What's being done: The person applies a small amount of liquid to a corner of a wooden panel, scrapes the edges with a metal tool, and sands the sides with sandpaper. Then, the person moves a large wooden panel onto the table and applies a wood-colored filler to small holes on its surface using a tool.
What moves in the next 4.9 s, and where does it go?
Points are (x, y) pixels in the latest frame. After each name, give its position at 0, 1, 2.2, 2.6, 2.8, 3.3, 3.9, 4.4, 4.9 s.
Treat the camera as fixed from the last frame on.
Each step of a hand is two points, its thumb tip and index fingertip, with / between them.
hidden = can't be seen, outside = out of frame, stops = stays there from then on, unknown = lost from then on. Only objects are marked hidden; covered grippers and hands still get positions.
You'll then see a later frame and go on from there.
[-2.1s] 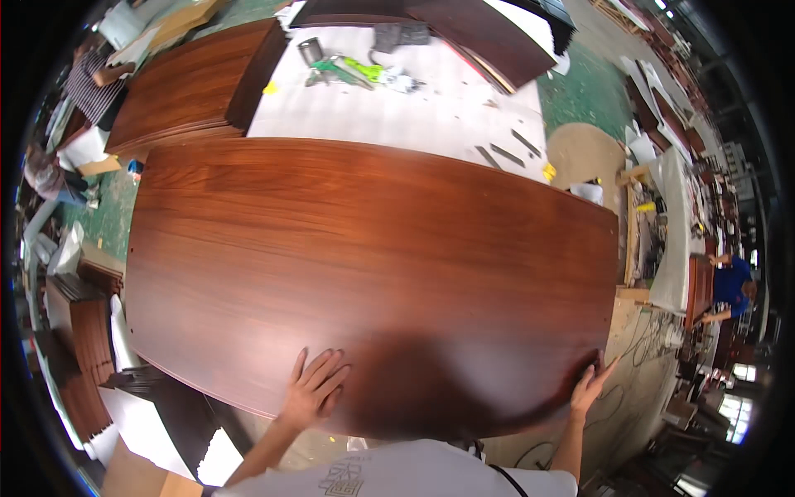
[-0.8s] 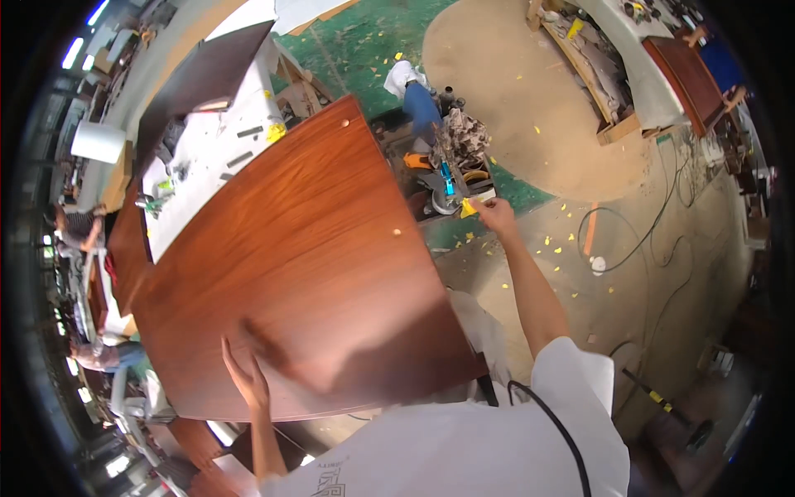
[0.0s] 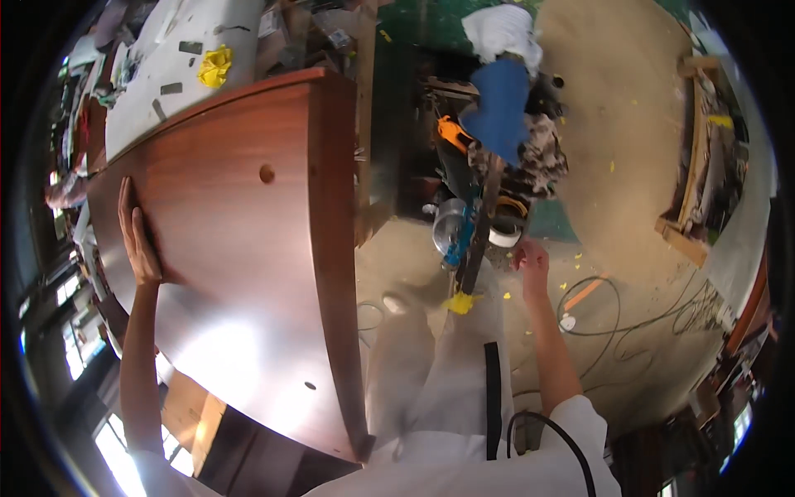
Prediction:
large reddish-brown wooden panel: (211, 255) (211, 255) (211, 255) (211, 255) (211, 255) (211, 255) (207, 230) (205, 204) (220, 191)
metal scraper blade with yellow tape: hidden hidden hidden hidden hidden hidden (463, 379) (412, 340) (431, 329)
left hand: (134, 211)/(129, 180) (137, 232)/(127, 200) (142, 223)/(133, 192) (151, 216)/(136, 184) (151, 202)/(133, 178) (182, 271)/(165, 253) (176, 325)/(189, 314) (164, 311)/(181, 287) (97, 236)/(80, 230)
right hand: (523, 238)/(513, 253) (469, 128)/(464, 124) (485, 145)/(487, 136) (529, 180)/(521, 171) (555, 212)/(554, 198) (497, 395)/(491, 385) (462, 390)/(454, 371) (408, 360)/(416, 349) (425, 351)/(431, 342)

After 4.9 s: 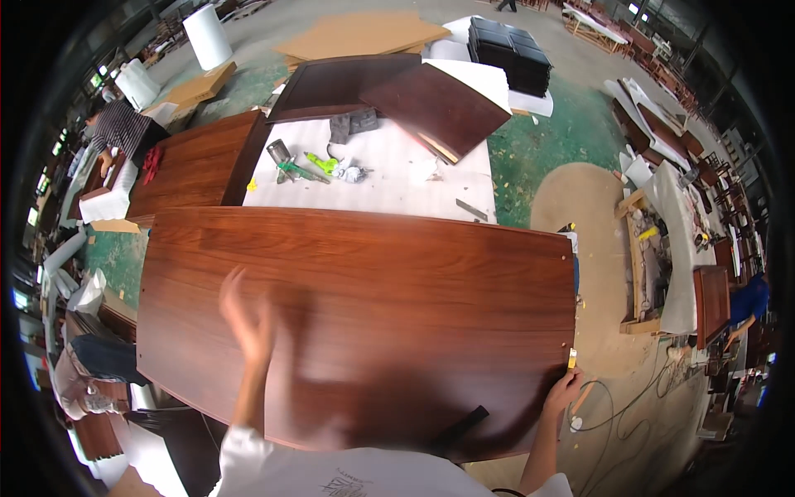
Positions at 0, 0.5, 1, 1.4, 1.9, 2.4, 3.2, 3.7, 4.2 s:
metal scraper blade with yellow tape: (571, 362) (568, 371) (565, 369) (574, 358) (568, 389) (632, 479) outside outside outside
small lump of wood-colored filler: hidden hidden (405, 135) (344, 358) (412, 442) (442, 457) (431, 465) (420, 463) (425, 462)
left hand: (263, 297)/(241, 273) (407, 162)/(409, 155) (410, 139)/(412, 139) (348, 357)/(344, 356) (406, 449)/(412, 439) (440, 463)/(439, 451) (429, 470)/(428, 462) (418, 470)/(416, 461) (421, 467)/(422, 458)
right hand: (573, 372)/(571, 371) (568, 381)/(564, 380) (568, 375)/(564, 377) (573, 366)/(572, 362) (577, 393)/(580, 384) (641, 490)/(642, 496) outside outside outside

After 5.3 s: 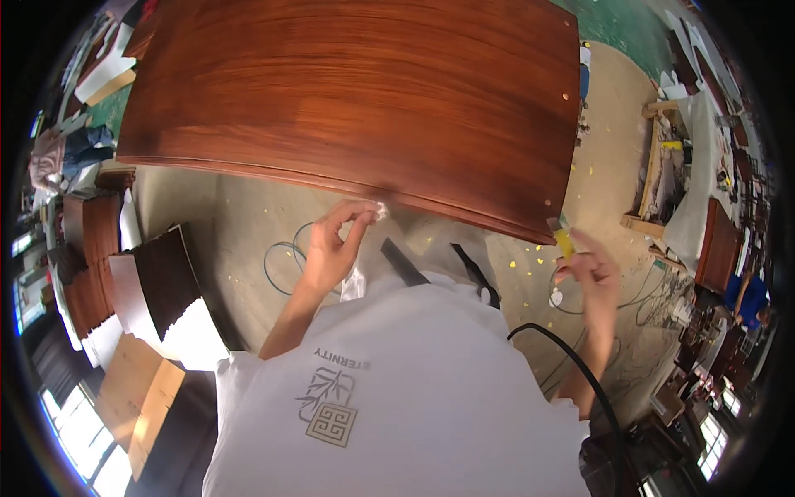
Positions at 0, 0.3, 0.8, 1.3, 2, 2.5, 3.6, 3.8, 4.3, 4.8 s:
metal scraper blade with yellow tape: (564, 241) (557, 248) (557, 246) (562, 253) (548, 226) (494, 221) (429, 181) stops
small lump of wood-colored filler: (375, 212) (430, 243) (483, 268) (492, 283) (410, 205) (438, 221) hidden hidden hidden hidden
left hand: (370, 215)/(375, 208) (426, 247)/(429, 239) (475, 274)/(486, 263) (485, 286)/(493, 277) (407, 210)/(407, 199) (432, 230)/(432, 215) (296, 93)/(295, 91) stops
right hand: (572, 257)/(571, 235) (559, 253)/(548, 248) (562, 248)/(548, 246) (566, 244)/(548, 250) (550, 232)/(542, 225) (501, 231)/(486, 209) (433, 188)/(413, 182) stops

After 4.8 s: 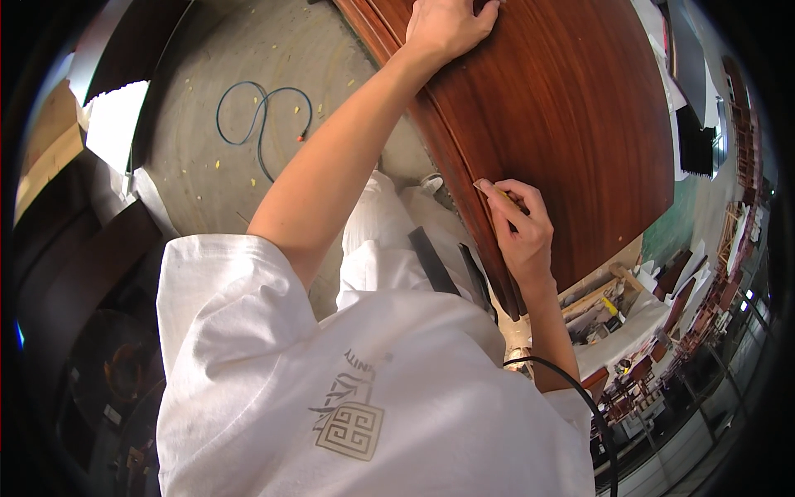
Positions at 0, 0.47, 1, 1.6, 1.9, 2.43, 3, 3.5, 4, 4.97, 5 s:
right hand: (497, 203)/(487, 183) (497, 186)/(501, 183) (494, 183)/(502, 188) (492, 182)/(502, 191) (489, 180)/(503, 193) (486, 179)/(504, 192) (485, 179)/(508, 194) (489, 183)/(502, 197) stops

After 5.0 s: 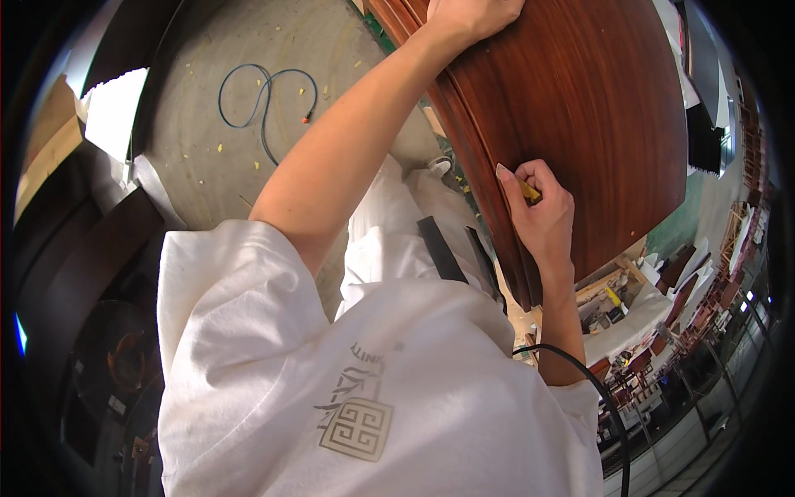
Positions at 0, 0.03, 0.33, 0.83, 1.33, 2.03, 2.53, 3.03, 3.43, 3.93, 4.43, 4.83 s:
large reddish-brown wooden panel: (553, 84) (553, 84) (553, 84) (553, 84) (553, 84) (553, 84) outside outside (622, 36) (678, 113) stops
metal scraper blade with yellow tape: (524, 188) (524, 188) (524, 188) (505, 188) (512, 184) hidden hidden hidden hidden hidden (598, 214) (596, 208)
small lump of wood-colored filler: hidden hidden hidden hidden hidden hidden hidden hidden hidden outside (571, 12) (570, 10)
left hand: outside outside outside outside outside (277, 1)/outside outside (287, 5)/outside outside outside (569, 8)/(567, 7) (572, 10)/(568, 9)
right hand: (503, 171)/(520, 185) (503, 171)/(520, 185) (502, 170)/(520, 187) (499, 170)/(517, 200) (511, 181)/(514, 197) (577, 292)/(574, 276) (516, 283)/(514, 284) (545, 301)/(544, 304) (605, 295)/(603, 301) (637, 263)/(634, 256) (592, 210)/(601, 199) (588, 199)/(596, 191)

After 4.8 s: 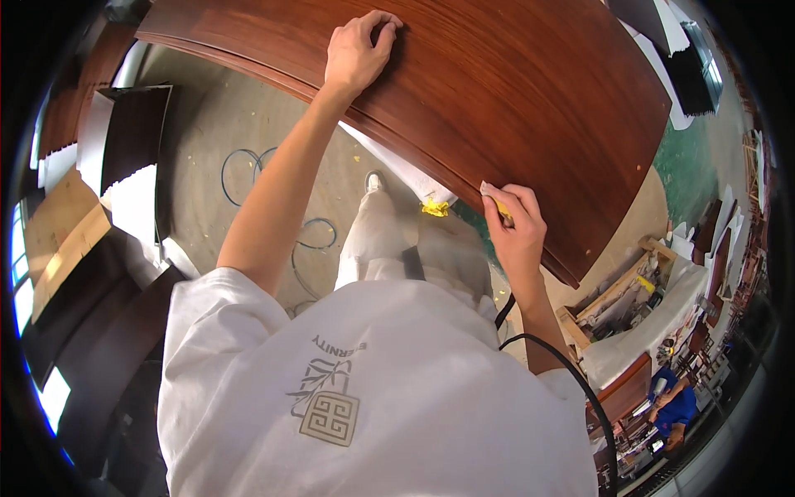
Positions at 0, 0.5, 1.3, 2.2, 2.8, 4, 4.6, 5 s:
metal scraper blade with yellow tape: (499, 206) (505, 212) (537, 239) (505, 302) (500, 306) (497, 298) (516, 232) (507, 204)
small lump of wood-colored filler: (395, 25) (396, 23) (495, 215) (493, 302) (489, 303) (488, 289) (441, 92) (422, 65)
left hand: (392, 25)/(396, 24) (391, 22)/(391, 23) (479, 217)/(500, 208) (478, 301)/(482, 293) (476, 303)/(476, 294) (473, 291)/(474, 279) (435, 99)/(436, 88) (418, 68)/(420, 59)
right hand: (490, 200)/(491, 189) (493, 203)/(496, 194) (533, 250)/(530, 240) (499, 310)/(506, 290) (494, 313)/(502, 295) (489, 303)/(499, 280) (515, 240)/(514, 224) (499, 205)/(493, 191)

